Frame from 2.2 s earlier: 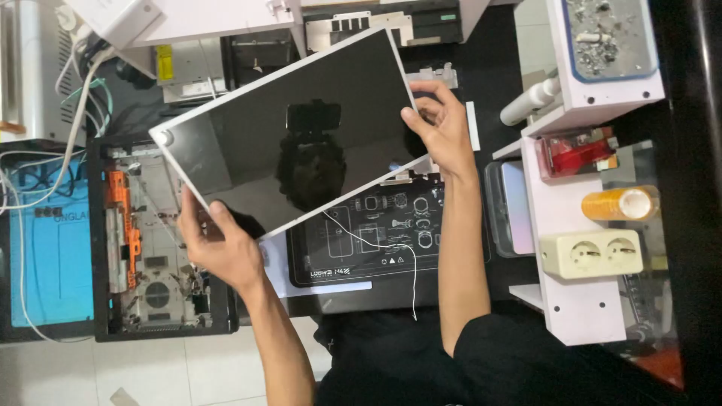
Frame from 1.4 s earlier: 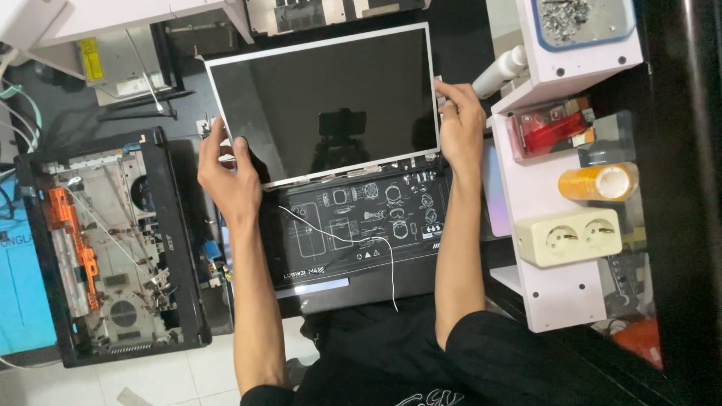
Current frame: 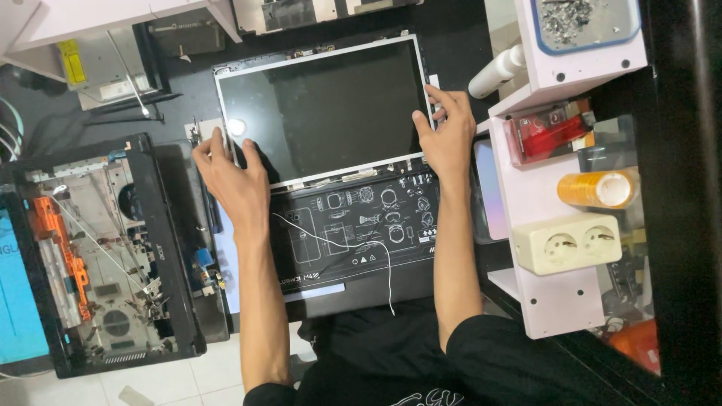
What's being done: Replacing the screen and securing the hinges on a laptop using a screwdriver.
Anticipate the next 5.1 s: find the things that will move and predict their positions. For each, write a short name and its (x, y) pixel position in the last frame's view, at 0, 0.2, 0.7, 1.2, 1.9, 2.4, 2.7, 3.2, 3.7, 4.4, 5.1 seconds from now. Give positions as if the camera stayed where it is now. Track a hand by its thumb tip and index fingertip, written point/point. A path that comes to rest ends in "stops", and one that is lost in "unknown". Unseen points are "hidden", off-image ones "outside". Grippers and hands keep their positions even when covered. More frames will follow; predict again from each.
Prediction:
left hand: (247, 142)/(217, 127) (239, 142)/(208, 127) (257, 156)/(241, 140) (260, 157)/(253, 136) (315, 159)/(320, 138) (371, 173)/(353, 152) (375, 175)/(354, 151) (373, 173)/(353, 152) (374, 174)/(355, 151) (359, 163)/(354, 144) (349, 163)/(355, 145)
right hand: (417, 118)/(425, 87) (416, 118)/(425, 87) (414, 120)/(423, 88) (411, 124)/(418, 97) (389, 171)/(389, 164) (391, 174)/(391, 170) (390, 173)/(391, 169) (390, 175)/(390, 171) (390, 174)/(392, 171) (387, 168)/(390, 149) (440, 166)/(463, 124)

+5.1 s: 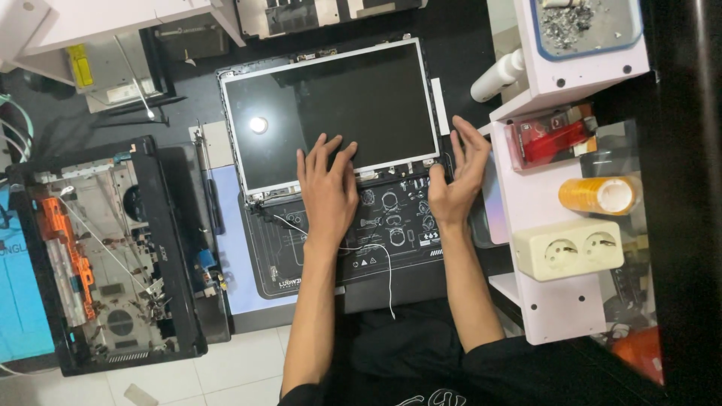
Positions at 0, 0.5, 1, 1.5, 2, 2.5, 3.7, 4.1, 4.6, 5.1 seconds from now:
silver-edged laptop LCD panel: (331, 117) (331, 116) (332, 116) (332, 118) (330, 120) (325, 118) (322, 114) (321, 114) (297, 123) (297, 123)
left hand: (347, 164)/(354, 145) (335, 175)/(350, 147) (334, 176)/(352, 149) (335, 175)/(352, 150) (335, 176)/(351, 149) (322, 168)/(325, 146) (255, 156)/(232, 135) (250, 153)/(228, 131) (208, 189)/(217, 199) (104, 349)/(76, 351)
right hand: (440, 167)/(462, 124) (449, 180)/(460, 128) (464, 162)/(463, 128) (461, 160)/(457, 133) (459, 156)/(450, 135) (433, 143)/(436, 126) (418, 117)/(424, 84) (413, 118)/(421, 83) (336, 126)/(340, 126) (110, 181)/(105, 163)

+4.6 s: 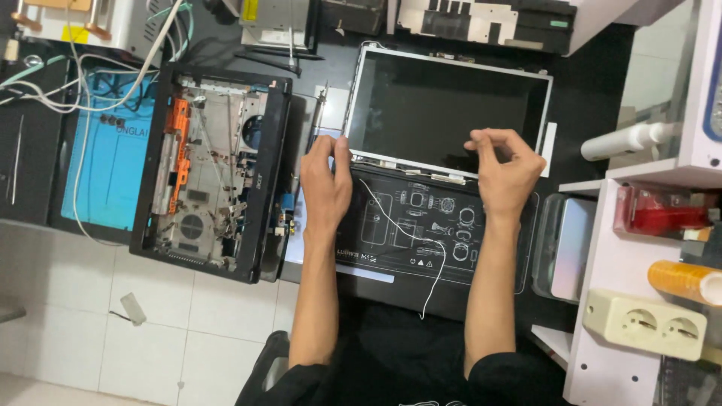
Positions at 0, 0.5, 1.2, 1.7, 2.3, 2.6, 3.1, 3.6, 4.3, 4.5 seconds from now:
metal hinge with long thin bracket: (209, 156) (209, 156) (209, 156) (209, 156) hidden hidden hidden (214, 167) (213, 152) (188, 136)
left hand: (343, 141)/(341, 153) (196, 242)/(175, 233) (203, 275)/(180, 274) (193, 276)/(165, 275) (190, 272)/(160, 271) (192, 273)/(165, 271) (192, 276)/(153, 281) (233, 227)/(226, 227) (202, 225)/(197, 222) (232, 219)/(224, 216)
right hand: (475, 131)/(476, 133) (274, 102)/(274, 87) (254, 89)/(249, 75) (251, 80)/(247, 66) (256, 75)/(246, 58) (252, 78)/(234, 64) (244, 92)/(228, 71) (229, 189)/(239, 183) (201, 199)/(219, 192) (210, 186)/(218, 191)

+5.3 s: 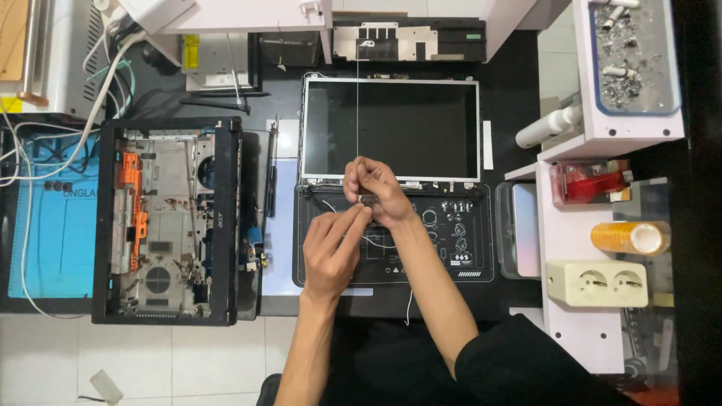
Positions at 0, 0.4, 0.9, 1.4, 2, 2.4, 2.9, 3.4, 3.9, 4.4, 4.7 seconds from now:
metal hinge with long thin bracket: (358, 122) (345, 140) (338, 157) (329, 142) (313, 129) stops
left hand: (358, 225)/(365, 207) (345, 226)/(351, 210) (334, 229)/(337, 219) (312, 221)/(322, 206) (300, 193)/(312, 177) (295, 199)/(307, 179) (292, 197)/(304, 180) (303, 196)/(309, 181) (307, 195)/(311, 179) (306, 198)/(311, 181) (298, 201)/(311, 181)
right hand: (359, 168)/(359, 181) (342, 170)/(341, 176) (336, 181)/(332, 187) (329, 163)/(331, 163) (333, 116)/(335, 98) (330, 105)/(329, 86) (330, 105)/(323, 79) (318, 110)/(321, 79) stops

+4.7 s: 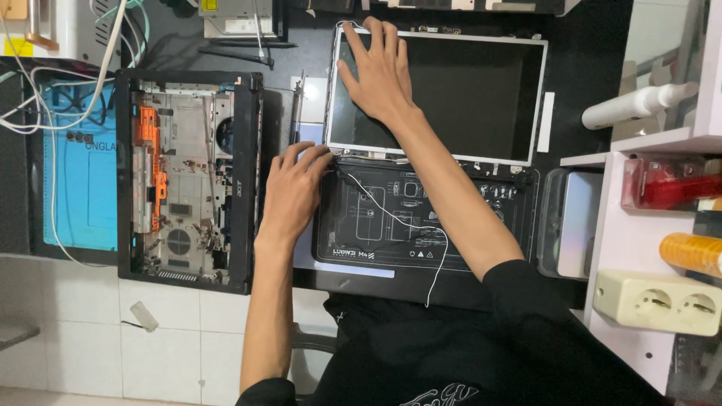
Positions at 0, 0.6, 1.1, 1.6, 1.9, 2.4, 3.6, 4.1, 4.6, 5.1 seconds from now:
metal hinge with long thin bracket: (331, 89) (332, 88) (330, 88) (330, 88) (329, 88) (336, 84) (334, 83) (328, 88) (328, 88) (364, 73)
dark-handled precision screwdriver: (298, 122) (298, 122) (298, 122) (298, 122) (298, 122) (298, 122) (298, 122) (287, 137) (293, 133) (358, 89)
left hand: (314, 176)/(329, 153) (312, 184)/(332, 150) (316, 175)/(331, 151) (339, 157)/(330, 141) (338, 157)/(330, 138) (337, 151)/(333, 135) (338, 156)/(332, 139) (294, 158)/(281, 152) (293, 151)/(285, 151) (338, 99)/(336, 91)
right hand: (343, 66)/(349, 25) (342, 65)/(348, 24) (341, 65)/(347, 24) (340, 67)/(346, 24) (340, 66)/(347, 23) (343, 62)/(352, 17) (342, 65)/(350, 23) (339, 65)/(347, 23) (352, 60)/(352, 26) (431, 77)/(430, 50)

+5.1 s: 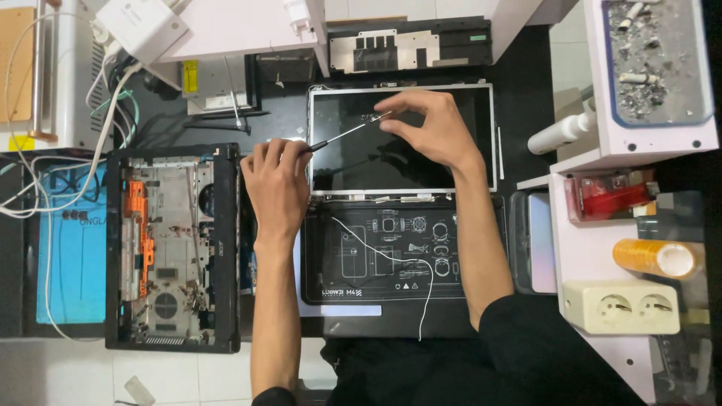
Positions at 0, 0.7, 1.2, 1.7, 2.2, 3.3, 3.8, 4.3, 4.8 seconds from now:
dark-handled precision screwdriver: (325, 143) (372, 88) (368, 83) (367, 84) (369, 82) (362, 75) (353, 77) (331, 63) (305, 54)
left hand: (307, 154)/(304, 148) (343, 104)/(334, 88) (340, 103)/(340, 85) (340, 108)/(337, 87) (340, 107)/(339, 86) (330, 101)/(327, 81) (320, 95)/(321, 82) (287, 64)/(268, 58) (263, 43)/(255, 54)
right hand: (383, 127)/(378, 107) (442, 97)/(445, 83) (435, 103)/(441, 86) (433, 106)/(442, 90) (437, 98)/(445, 85) (450, 88)/(457, 76) (439, 84)/(446, 74) (402, 90)/(405, 84) (362, 108)/(365, 72)

